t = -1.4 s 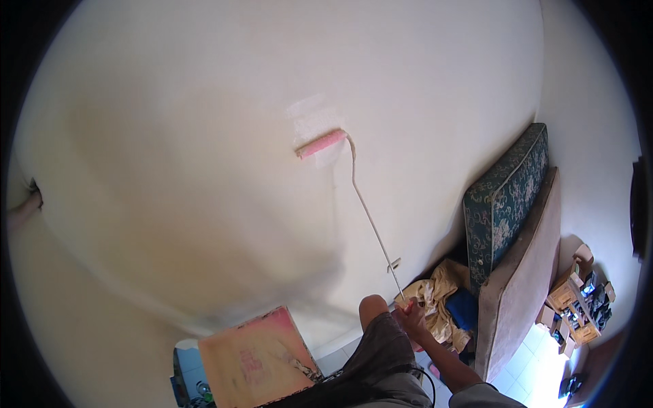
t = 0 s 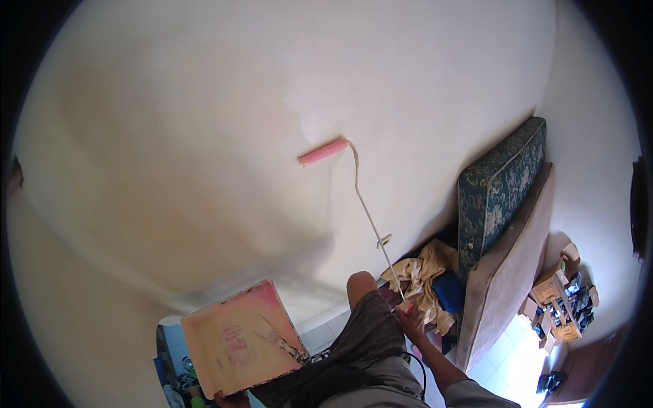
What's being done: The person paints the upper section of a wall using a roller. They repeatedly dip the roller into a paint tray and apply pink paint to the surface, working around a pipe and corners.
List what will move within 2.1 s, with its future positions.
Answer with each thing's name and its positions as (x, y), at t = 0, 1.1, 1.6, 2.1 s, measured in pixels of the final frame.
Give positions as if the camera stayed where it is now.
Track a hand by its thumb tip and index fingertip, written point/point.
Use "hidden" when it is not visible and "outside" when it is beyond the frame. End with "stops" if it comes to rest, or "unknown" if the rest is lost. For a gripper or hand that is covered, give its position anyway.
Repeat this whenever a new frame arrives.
pink long-handled paint roller: (358, 192) (367, 95) (385, 205) (387, 155)
right hand: (396, 309)/(407, 305) (398, 235)/(409, 233) (408, 310)/(418, 311) (408, 268)/(418, 265)

